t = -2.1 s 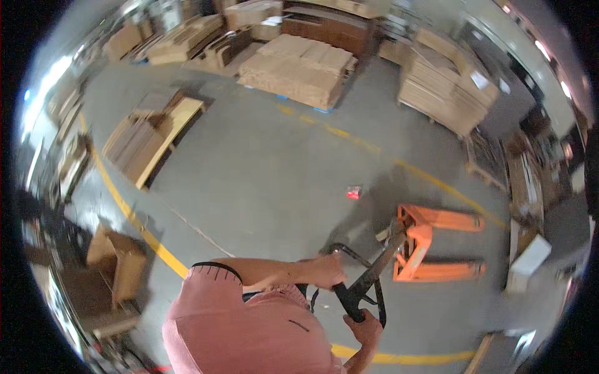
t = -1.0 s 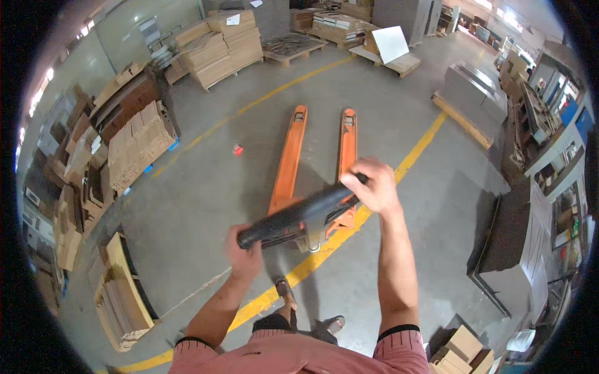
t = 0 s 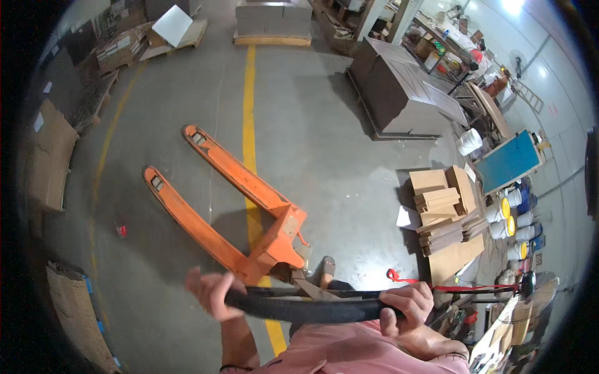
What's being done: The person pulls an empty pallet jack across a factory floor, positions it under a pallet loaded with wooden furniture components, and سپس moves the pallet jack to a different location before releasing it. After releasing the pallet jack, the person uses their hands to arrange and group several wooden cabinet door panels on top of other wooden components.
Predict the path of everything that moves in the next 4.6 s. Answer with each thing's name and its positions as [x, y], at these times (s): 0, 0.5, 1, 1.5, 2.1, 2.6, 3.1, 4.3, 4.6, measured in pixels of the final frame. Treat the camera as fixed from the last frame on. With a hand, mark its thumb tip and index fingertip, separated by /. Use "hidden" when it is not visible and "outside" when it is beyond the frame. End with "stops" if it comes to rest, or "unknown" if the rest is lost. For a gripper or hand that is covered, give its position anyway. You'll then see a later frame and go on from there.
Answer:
orange pallet jack: [274, 243] [290, 243] [338, 158] [314, 95] [289, 36] [256, 31] [210, 24] [130, 56] [106, 69]
left hand: [235, 284]/[230, 280] [290, 153]/[278, 147] [323, 83]/[316, 82] [319, 37]/[316, 35] [272, 11]/[268, 11] [229, 4]/[226, 4] [179, 11]/[176, 11] [113, 50]/[112, 50] [87, 76]/[89, 76]
right hand: [381, 307]/[386, 296] [396, 201]/[402, 192] [404, 78]/[403, 84] [368, 25]/[367, 30] outside outside outside [89, 48]/[89, 55] [67, 74]/[67, 81]

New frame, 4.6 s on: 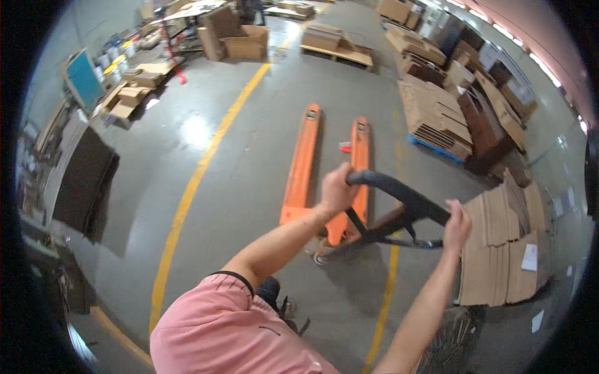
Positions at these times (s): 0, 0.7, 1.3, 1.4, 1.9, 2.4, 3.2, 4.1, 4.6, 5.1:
orange pallet jack: [320, 220] [365, 101] [370, 62] [369, 57] [346, 38] [349, 30] [333, 18] [329, 16] [332, 12] [330, 26]
wooden pallet loaded with panels: [337, 47] [337, 47] [337, 47] [337, 47] [337, 47] [337, 47] [337, 47] [337, 47] [337, 5] [336, 15]
left hand: [361, 173]/[352, 173] [351, 75]/[348, 74] [360, 36]/[357, 37] [362, 35]/[359, 36] [374, 56]/[371, 53] [309, 49]/[307, 42] [293, 30]/[296, 28] [317, 36]/[318, 31] [325, 29]/[324, 23] [302, 60]/[301, 62]
right hand: [457, 199]/[451, 199] [416, 72]/[413, 78] [400, 36]/[399, 41] [400, 36]/[399, 39] [398, 52]/[399, 55] [336, 44]/[336, 51] [311, 27]/[313, 34] [340, 33]/[339, 35] [337, 26]/[339, 26] [323, 60]/[324, 64]

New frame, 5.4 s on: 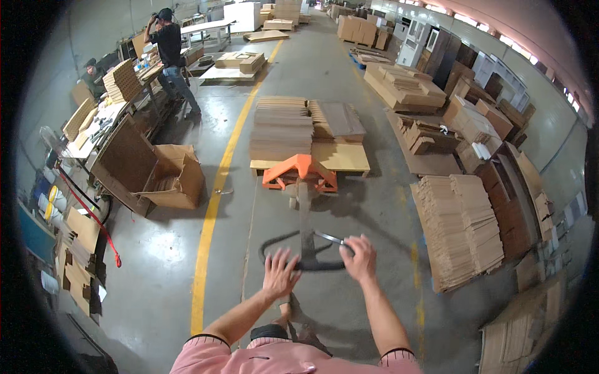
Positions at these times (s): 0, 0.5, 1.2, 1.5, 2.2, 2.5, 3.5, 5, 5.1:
orange pallet jack: [301, 174] [298, 171] [301, 171] [304, 172] [301, 167] [295, 167] [294, 171] [280, 186] [277, 188]
wooden pallet loaded with panels: [309, 135] [303, 131] [309, 133] [312, 136] [308, 128] [301, 128] [298, 130] [285, 147] [278, 153]
left hand: [300, 276]/[297, 257] [273, 325]/[270, 311] [281, 328]/[280, 310] [289, 260]/[286, 239] [284, 262]/[281, 250] [285, 289]/[281, 285] [288, 280]/[277, 285] [295, 226]/[284, 237] [293, 264]/[285, 271]
right hand: [343, 250]/[347, 244] [320, 310]/[327, 305] [319, 322]/[319, 318] [339, 238]/[342, 234] [323, 241]/[327, 238] [315, 279]/[320, 281] [310, 280]/[321, 282] [322, 226]/[331, 231] [318, 260]/[326, 263]

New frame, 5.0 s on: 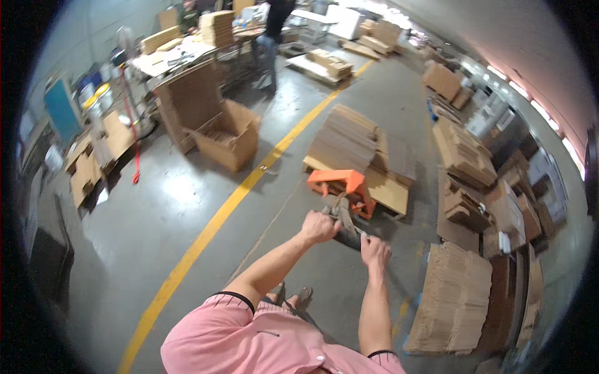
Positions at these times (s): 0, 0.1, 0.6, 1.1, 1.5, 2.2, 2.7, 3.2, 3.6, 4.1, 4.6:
orange pallet jack: [343, 189] [338, 190] [324, 207] [312, 220] [298, 252] [252, 315] [204, 364] outside hidden hidden hidden
wooden pallet loaded with panels: [362, 159] [354, 161] [337, 178] [324, 190] [313, 222] [266, 286] [212, 353] outside hidden hidden hidden
left hand: [339, 228]/[323, 234] [318, 260]/[305, 264] [326, 257]/[315, 259] [301, 286]/[291, 286] [280, 316]/[271, 314] [213, 366]/[207, 361] outside outside unknown
right hand: [362, 239]/[364, 247] [342, 267]/[345, 273] [344, 262]/[356, 272] [321, 291]/[333, 300] [303, 321]/[315, 328] outside outside outside unknown

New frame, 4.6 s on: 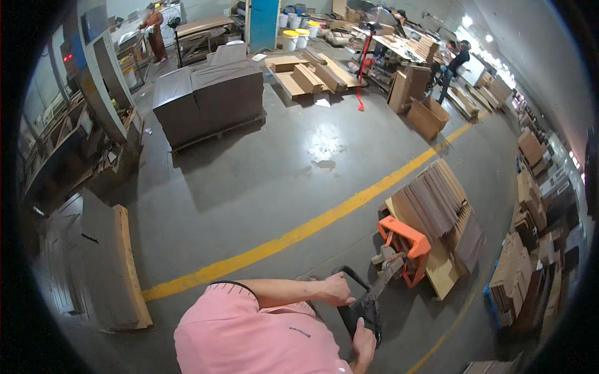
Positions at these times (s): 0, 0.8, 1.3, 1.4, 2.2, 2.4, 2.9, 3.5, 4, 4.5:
orange pallet jack: [406, 246] [364, 307] [305, 356] [301, 359] [344, 300] [371, 296] [400, 324] outside outside [469, 363]
wooden pallet loaded with panels: [436, 224] [415, 279] [374, 335] [372, 338] [410, 253] [427, 252] [454, 267] [458, 317] [465, 355] [482, 305]
left hand: [352, 303]/[335, 297] [252, 369]/[247, 354] outside outside/[259, 372] [312, 350]/[308, 339] [372, 331]/[370, 321] [434, 337]/[433, 327] [464, 363]/[461, 356] [488, 358]/[489, 354] [515, 348]/[512, 347]
right hand: [362, 320]/[354, 336] outside outside outside unknown

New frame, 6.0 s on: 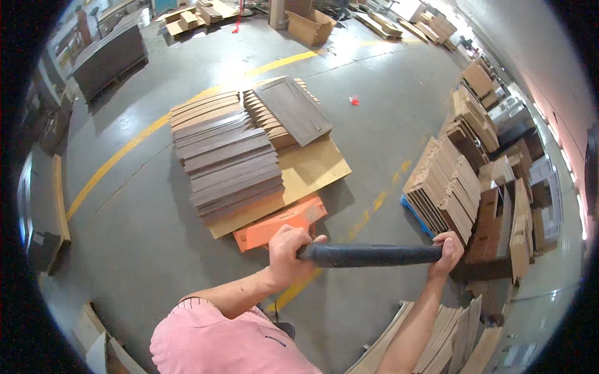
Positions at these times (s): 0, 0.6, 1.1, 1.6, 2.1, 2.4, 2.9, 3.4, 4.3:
orange pallet jack: [283, 224] [344, 247] [340, 333] [328, 345] [343, 339] [371, 363] [382, 301] [381, 253] [305, 168]
wooden pallet loaded with panels: [255, 151] [323, 189] [323, 316] [314, 338] [335, 328] [372, 354] [380, 257] [370, 199] [290, 103]
left hand: [326, 240]/[310, 245] [313, 216]/[303, 235] [318, 335]/[315, 338] outside outside outside [316, 308]/[314, 321] [323, 321]/[335, 332] [207, 174]/[213, 195]
right hand: [448, 239]/[437, 241] [436, 198]/[429, 201] [421, 303]/[420, 301] [370, 370]/[378, 366] outside/[375, 371] [407, 365]/[409, 360] [424, 254]/[422, 252] [426, 233]/[416, 227] [329, 119]/[333, 123]

